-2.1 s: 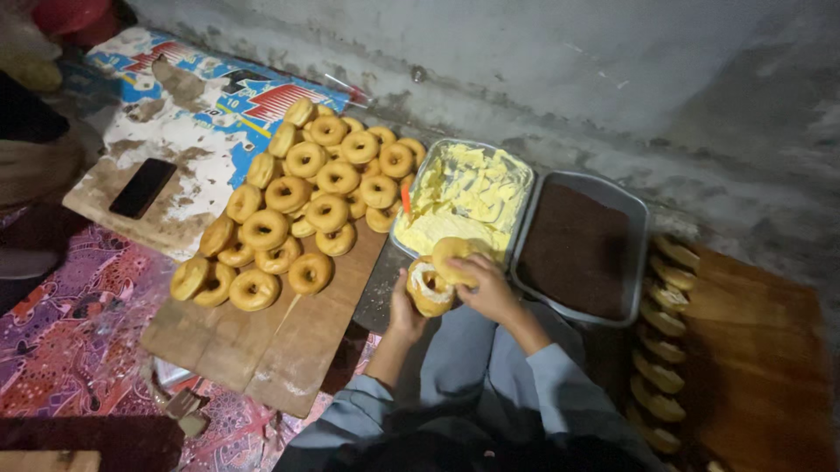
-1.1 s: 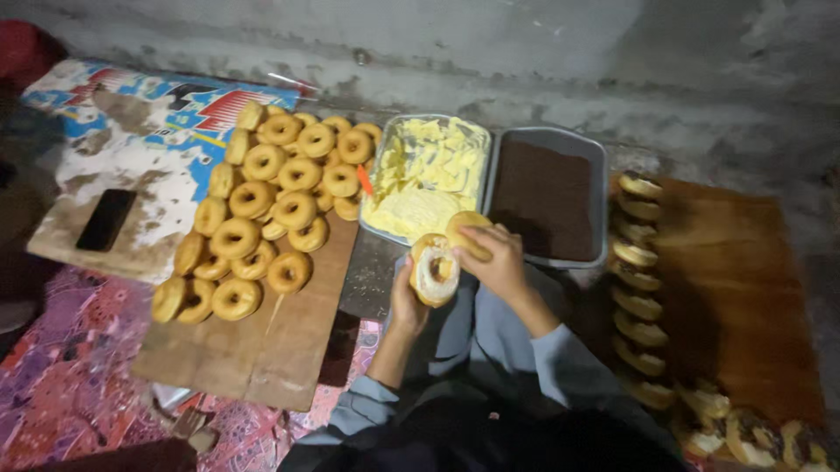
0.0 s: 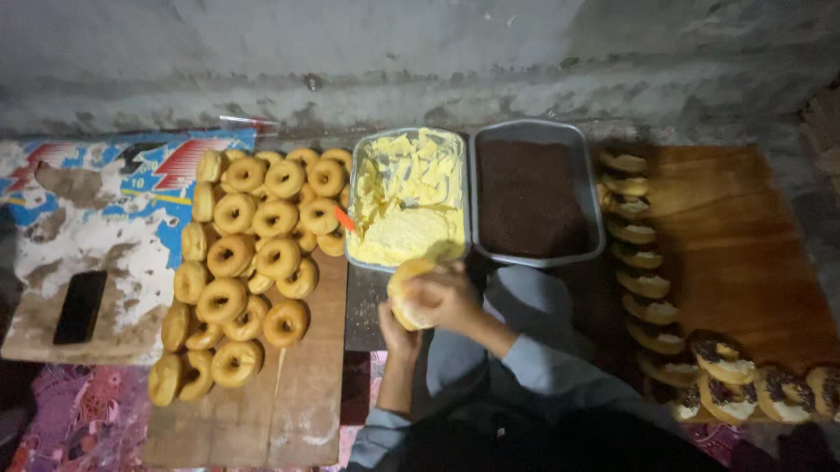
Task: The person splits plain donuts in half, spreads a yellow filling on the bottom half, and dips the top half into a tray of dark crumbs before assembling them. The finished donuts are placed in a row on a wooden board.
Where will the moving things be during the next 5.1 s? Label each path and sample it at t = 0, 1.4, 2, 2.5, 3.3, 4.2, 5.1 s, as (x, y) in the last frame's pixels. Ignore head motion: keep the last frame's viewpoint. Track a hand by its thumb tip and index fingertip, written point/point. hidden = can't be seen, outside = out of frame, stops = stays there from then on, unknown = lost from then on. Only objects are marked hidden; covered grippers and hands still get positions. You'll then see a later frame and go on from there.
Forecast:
ring donut: (412, 285) (516, 216) (639, 263) (706, 324) (712, 340) stops
ring donut: (408, 308) (429, 309) (419, 305) (419, 308) (528, 278) (624, 281) (692, 311)
left hand: (388, 300)/(408, 283) (404, 300)/(427, 287) (398, 296)/(419, 283) (402, 298)/(424, 283) (455, 297)/(473, 296) (427, 300)/(447, 288) (434, 304)/(455, 291)
right hand: (411, 293)/(411, 279) (515, 213)/(518, 197) (663, 275)/(662, 264) (735, 325)/(744, 316) (552, 278)/(543, 263) (669, 292)/(651, 274) (725, 325)/(733, 317)

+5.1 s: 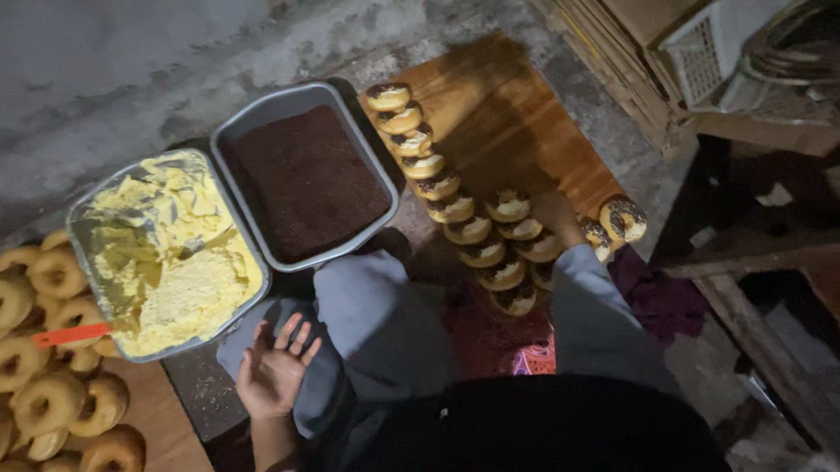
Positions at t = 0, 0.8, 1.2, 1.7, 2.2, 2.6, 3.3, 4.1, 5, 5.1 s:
wooden board with plain donuts: (72, 400) (72, 400) (72, 400) (72, 400) (72, 400) outside outside outside outside outside
left hand: (244, 352)/(264, 324) (244, 348)/(263, 318) (249, 352)/(267, 323) (236, 371)/(249, 340) outside outside outside outside outside outside
right hand: (528, 209)/(532, 199) (501, 232)/(537, 185) (498, 214)/(532, 174) (364, 366)/(351, 339) (359, 366)/(342, 342) (356, 356)/(340, 331) (241, 389)/(230, 356) (243, 406)/(236, 385) (245, 383)/(237, 366) (243, 384)/(235, 368)

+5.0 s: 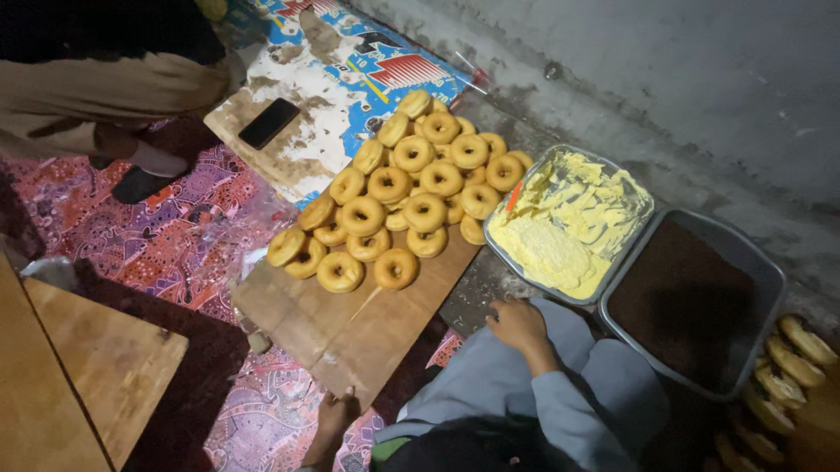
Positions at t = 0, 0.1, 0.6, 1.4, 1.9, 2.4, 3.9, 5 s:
ring donut: (304, 257) (304, 257) (304, 257) (403, 270) (528, 284) (539, 240) (575, 323) (531, 275)
ring donut: (286, 246) (286, 246) (286, 246) (389, 256) (511, 282) (504, 269) (573, 312) (507, 290)
left hand: (354, 382)/(351, 383) (348, 386)/(343, 390) (255, 286)/(250, 293) (395, 290)/(378, 272) (484, 274)/(488, 275) (463, 266)/(485, 265) (526, 293)/(540, 288) (454, 273)/(485, 269)
right hand: (489, 320)/(495, 306) (490, 319)/(494, 306) (495, 320)/(499, 306) (474, 302)/(477, 289) (507, 324)/(526, 296) (514, 274)/(515, 249) (554, 345)/(554, 327) (516, 299)/(521, 279)

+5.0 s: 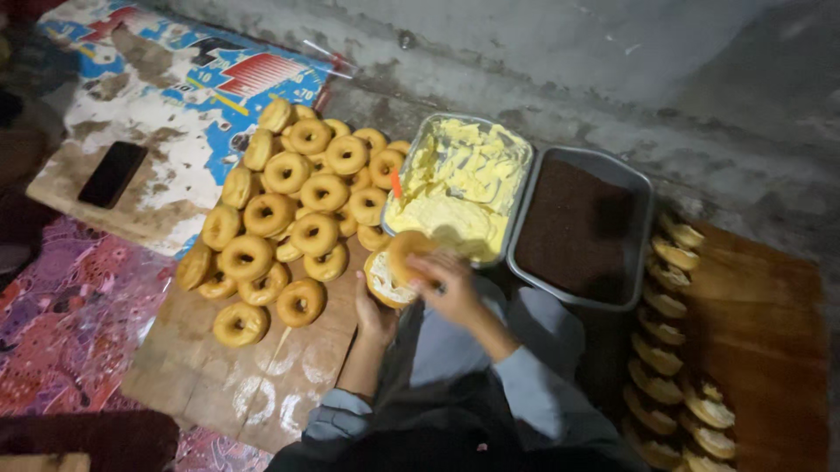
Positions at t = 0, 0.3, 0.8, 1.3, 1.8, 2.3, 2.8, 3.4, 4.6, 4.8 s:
ring donut: (411, 257) (465, 249) (594, 251) (571, 266) (731, 371) (701, 379) (701, 365) stops
ring donut: (388, 279) (429, 282) (482, 319) (479, 331) (464, 315) (476, 316) (484, 342) (570, 258) (707, 342) (711, 346)
left hand: (357, 272)/(388, 259) (397, 270)/(424, 262) (457, 296)/(484, 297) (455, 308)/(480, 314) (439, 292)/(464, 296) (452, 288)/(481, 294) (479, 305)/(499, 328) (471, 277)/(503, 293) stops
right hand: (418, 280)/(416, 260) (460, 247)/(466, 225) (608, 251)/(610, 237) (581, 268)/(578, 255) (760, 389)/(759, 381) (726, 387)/(746, 383) (515, 332)/(498, 327) (565, 273)/(562, 260) (726, 343)/(736, 340) (713, 350)/(727, 345)

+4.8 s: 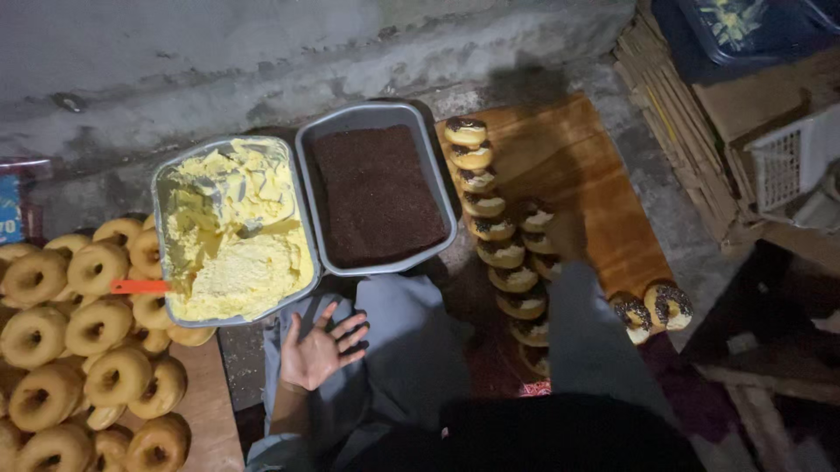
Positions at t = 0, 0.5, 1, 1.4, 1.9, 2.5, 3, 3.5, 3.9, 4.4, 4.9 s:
ring donut: (159, 447) (159, 447) (159, 447) (148, 436) (300, 351) (216, 294) (220, 290) (212, 312) (259, 337) (341, 315) (332, 294)
ring donut: outside outside outside (128, 462) (263, 401) (214, 368) (213, 348) (225, 349) (257, 345) (316, 320) (303, 334)
left hand: (293, 312)/(338, 304) (287, 345)/(312, 335) outside (128, 460)/outside (267, 394)/(248, 390) (177, 383)/(208, 347) (177, 366)/(206, 331) (189, 360)/(218, 323) (229, 337)/(260, 309) (302, 324)/(315, 304) (261, 332)/(296, 303)
right hand: (537, 217)/(544, 205) (385, 343)/(376, 317) (387, 338)/(377, 314) (362, 344)/(354, 320) (289, 342)/(286, 332) (226, 313)/(203, 303) (225, 311)/(205, 297) (233, 335)/(213, 317) (286, 359)/(257, 333) (340, 324)/(337, 301) (332, 335)/(322, 305)

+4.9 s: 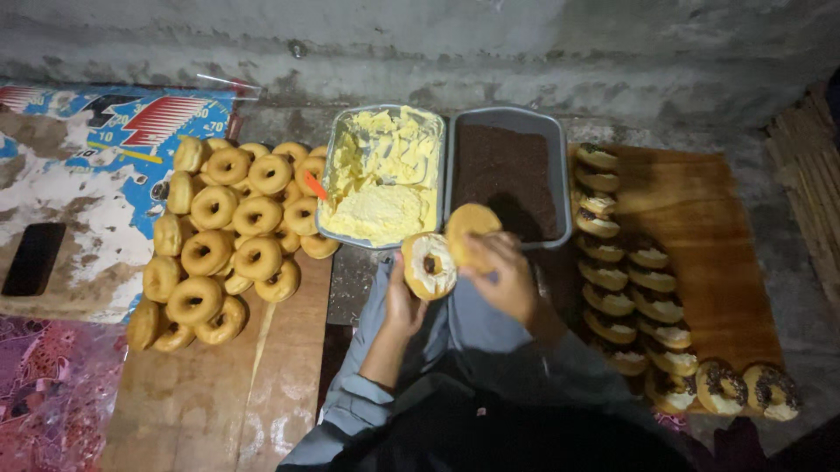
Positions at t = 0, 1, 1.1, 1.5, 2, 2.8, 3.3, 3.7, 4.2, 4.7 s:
ring donut: (474, 236) (473, 274) (476, 271) (488, 236) (437, 270) (497, 206) (546, 225) (667, 219) (642, 225) (642, 225)
ring donut: (429, 266) (447, 272) (451, 271) (423, 274) (420, 279) (448, 300) (439, 304) (433, 298) (436, 293) (496, 232)
left hand: (396, 253)/(426, 242) (438, 289)/(433, 279) (448, 294)/(440, 277) (385, 271)/(416, 249) (399, 263)/(429, 253) (422, 285)/(445, 282) (411, 290)/(434, 286) (399, 280)/(428, 276) (410, 282)/(437, 278) (418, 268)/(419, 266)
right hand: (460, 271)/(465, 241) (474, 283)/(463, 262) (477, 274)/(468, 256) (468, 275)/(482, 243) (443, 303)/(434, 284) (495, 208)/(494, 196) (576, 221)/(560, 214) (687, 228)/(699, 218) (643, 215)/(661, 209) (513, 230)/(508, 221)

